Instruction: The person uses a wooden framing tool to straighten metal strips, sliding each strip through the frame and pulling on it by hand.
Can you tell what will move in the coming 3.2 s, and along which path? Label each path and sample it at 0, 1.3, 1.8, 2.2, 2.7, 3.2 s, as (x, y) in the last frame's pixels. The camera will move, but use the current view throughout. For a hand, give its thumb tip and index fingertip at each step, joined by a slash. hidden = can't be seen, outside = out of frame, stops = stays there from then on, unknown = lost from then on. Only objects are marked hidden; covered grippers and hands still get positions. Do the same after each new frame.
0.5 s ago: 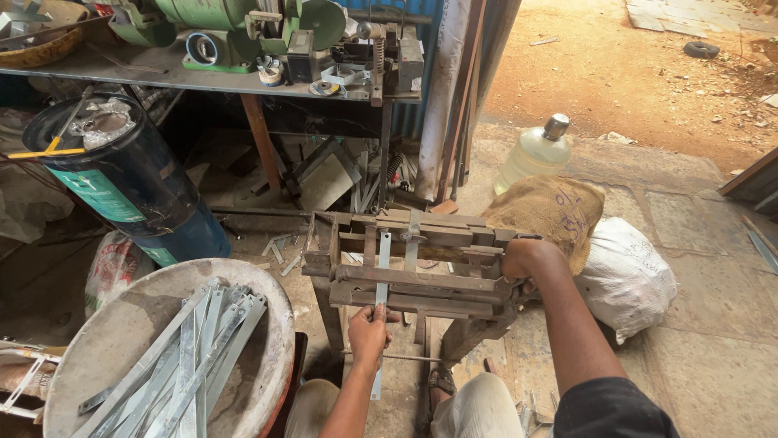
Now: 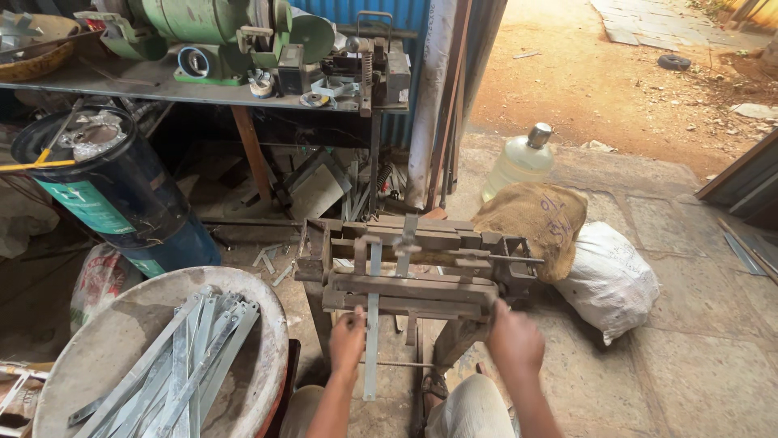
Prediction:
flat silver metal strip: (372, 320) (361, 374) (364, 352) (367, 353) (366, 333) (365, 348)
left hand: (361, 310)/(365, 317) (356, 368)/(358, 358) (358, 369)/(369, 374) (365, 364)/(378, 374) (363, 349)/(375, 359) (361, 364)/(373, 374)
right hand: (502, 317)/(500, 307) (494, 275)/(501, 281) stops

